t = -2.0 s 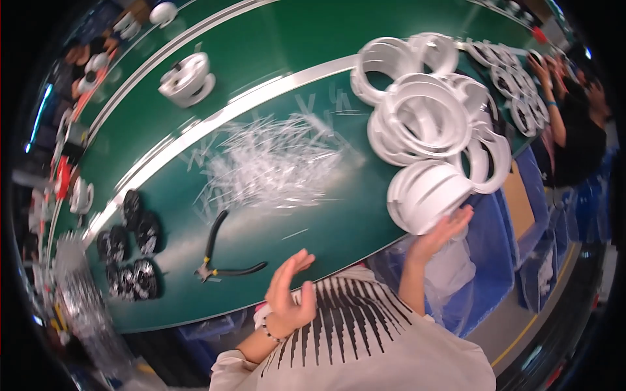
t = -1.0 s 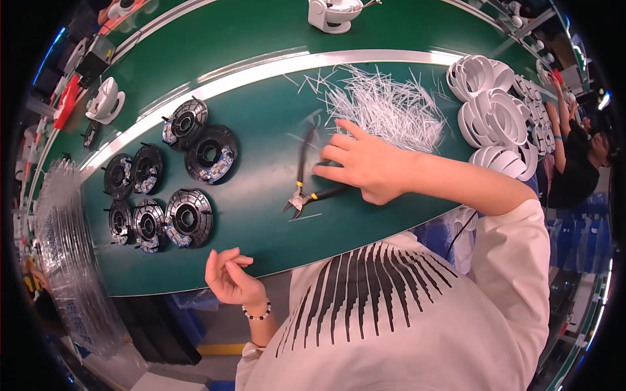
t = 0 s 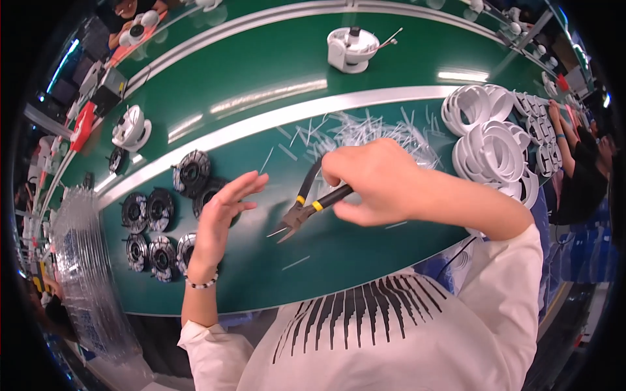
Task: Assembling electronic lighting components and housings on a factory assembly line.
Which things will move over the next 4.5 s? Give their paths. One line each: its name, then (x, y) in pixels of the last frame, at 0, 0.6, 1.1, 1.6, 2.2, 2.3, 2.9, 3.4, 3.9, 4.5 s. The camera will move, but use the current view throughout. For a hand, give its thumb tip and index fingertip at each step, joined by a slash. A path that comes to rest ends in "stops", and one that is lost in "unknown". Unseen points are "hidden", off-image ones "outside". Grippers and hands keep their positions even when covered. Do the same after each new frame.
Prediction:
black and yellow cutting pliers: (311, 200) (429, 107) (393, 64) (457, 41) (438, 49) (438, 47) (447, 49) (454, 48) (388, 21) (263, 41)
left hand: (226, 199)/(255, 173) (381, 138)/(409, 157) (405, 116)/(395, 119) (423, 56)/(427, 53) (404, 41)/(417, 43) (407, 40)/(416, 41) (420, 40)/(424, 42) (429, 37)/(433, 39) (366, 120)/(373, 97) (232, 63)/(231, 61)
right hand: (341, 198)/(339, 177) (434, 105)/(415, 92) (429, 96)/(384, 55) (454, 62)/(449, 44) (452, 63)/(452, 54) (453, 60)/(452, 52) (462, 63)/(460, 50) (469, 62)/(468, 55) (410, 34)/(400, 11) (279, 47)/(278, 32)

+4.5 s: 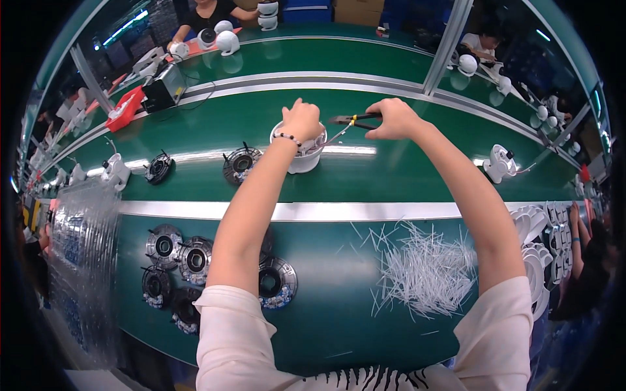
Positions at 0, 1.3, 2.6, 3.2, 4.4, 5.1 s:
black and yellow cutting pliers: (357, 120) (429, 103) (380, 160) (466, 203) (483, 220) (476, 239)
black disc with circuit board: (241, 166) (241, 166) (139, 305) (137, 298) stops
black disc with circuit board: (159, 167) (159, 167) (159, 167) (159, 167) (133, 240) (131, 243)
left hand: (314, 128)/(312, 124) (380, 174)/(381, 162) (134, 274)/(128, 265) (154, 220)/(147, 220) (126, 236)/(123, 237) (150, 184)/(144, 183)
right hand: (373, 135)/(372, 115) (442, 121)/(440, 100) (419, 174)/(403, 136) (490, 218)/(489, 187) (493, 241)/(497, 208) (490, 258)/(492, 224)

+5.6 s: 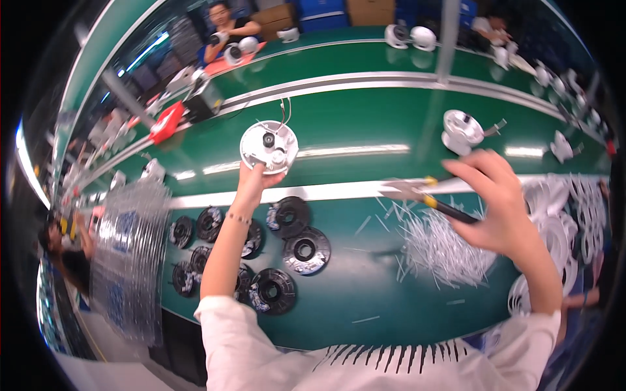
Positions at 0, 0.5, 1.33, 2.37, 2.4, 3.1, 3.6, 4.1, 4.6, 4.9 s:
black and yellow cutting pliers: (430, 194) (399, 169) (459, 178) (417, 324) (417, 325) (414, 330) (414, 331) (412, 332) (409, 334) (418, 328)
white round housing with wires: (269, 148) (347, 185) (377, 150) (536, 173) stops
left hand: (266, 166)/(265, 149) (334, 210)/(327, 182) (370, 175)/(348, 137) (409, 151)/(402, 140) (416, 154)/(412, 141) (390, 192)/(381, 173) (408, 232)/(404, 199) (421, 253)/(422, 225) (384, 313)/(373, 275) (469, 230)/(483, 211)
right hand: (459, 208)/(456, 168) (423, 188)/(423, 152) (465, 201)/(478, 179) (417, 331)/(434, 312) (417, 332)/(434, 312) (416, 336)/(430, 314) (417, 340)/(431, 316) (414, 341)/(427, 316) (414, 344)/(427, 319) (419, 335)/(436, 312)

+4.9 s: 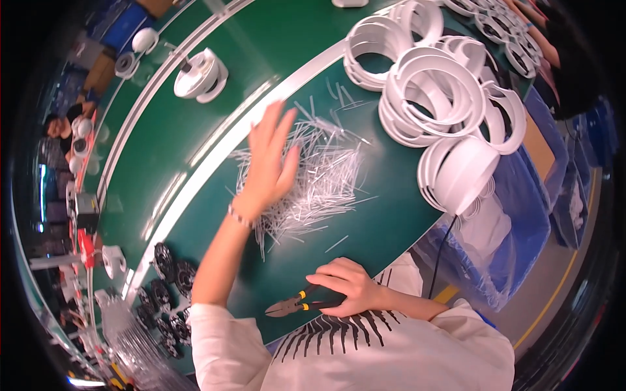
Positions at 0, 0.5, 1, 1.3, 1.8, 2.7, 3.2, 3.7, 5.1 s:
black and yellow cutting pliers: (307, 300) (305, 300) (304, 301) (303, 301) (303, 303) (314, 301) (320, 299) (303, 309) (239, 245)
left hand: (299, 154)/(297, 120) (349, 132)/(347, 125) (334, 133)/(343, 123) (237, 108)/(253, 97) (278, 174)/(285, 143) (314, 164)/(314, 158) (257, 223)/(266, 224) (238, 283)/(253, 284) (265, 290)/(265, 280)
right hand: (322, 300)/(313, 277) (322, 303)/(313, 279) (321, 303)/(312, 279) (320, 304)/(310, 279) (320, 305)/(311, 280) (322, 299)/(320, 276) (327, 301)/(319, 277) (316, 309)/(289, 291) (247, 257)/(215, 225)

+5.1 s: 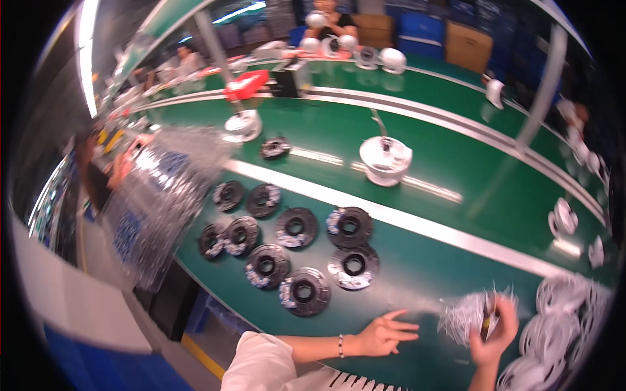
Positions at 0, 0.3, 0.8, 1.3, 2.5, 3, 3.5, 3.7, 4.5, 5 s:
black and yellow cutting pliers: (487, 321) (460, 128) (422, 139) (431, 146) (404, 178) (428, 184) (408, 185) (385, 168) (402, 183) (435, 207)
black disc with circuit board: (275, 149) (275, 149) (275, 149) (275, 149) (275, 149) (275, 149) (275, 149) (275, 149) (362, 167) (395, 200)
right hand: (473, 328)/(492, 299) (473, 152)/(475, 121) (442, 145)/(434, 131) (451, 149)/(443, 137) (424, 178)/(421, 168) (451, 183)/(447, 175) (430, 193)/(425, 174) (397, 183)/(399, 160) (410, 198)/(415, 181) (439, 223)/(445, 202)

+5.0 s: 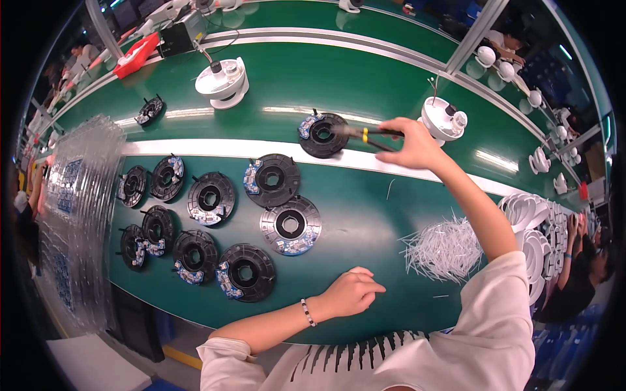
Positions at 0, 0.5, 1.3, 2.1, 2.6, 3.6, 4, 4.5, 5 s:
black and yellow cutting pliers: (369, 136) (330, 124) (244, 46) (268, 56) (380, 114) (377, 302) (378, 301) (364, 290) (402, 301)
black disc with circuit board: (323, 135) (339, 198) stops
left hand: (370, 291)/(382, 290) (370, 289)/(381, 288) (378, 290)/(386, 287) (377, 291)/(382, 290) (377, 298)/(392, 288) (282, 65)/(271, 66) (318, 49)/(307, 50) (462, 229)/(484, 218) (415, 273)/(436, 253)
right hand: (378, 154)/(379, 129) (344, 136)/(338, 132) (267, 38)/(258, 31) (277, 49)/(269, 45) (405, 141)/(405, 102) (379, 315)/(394, 295) (379, 313)/(395, 293) (361, 305)/(380, 281) (393, 313)/(418, 289)

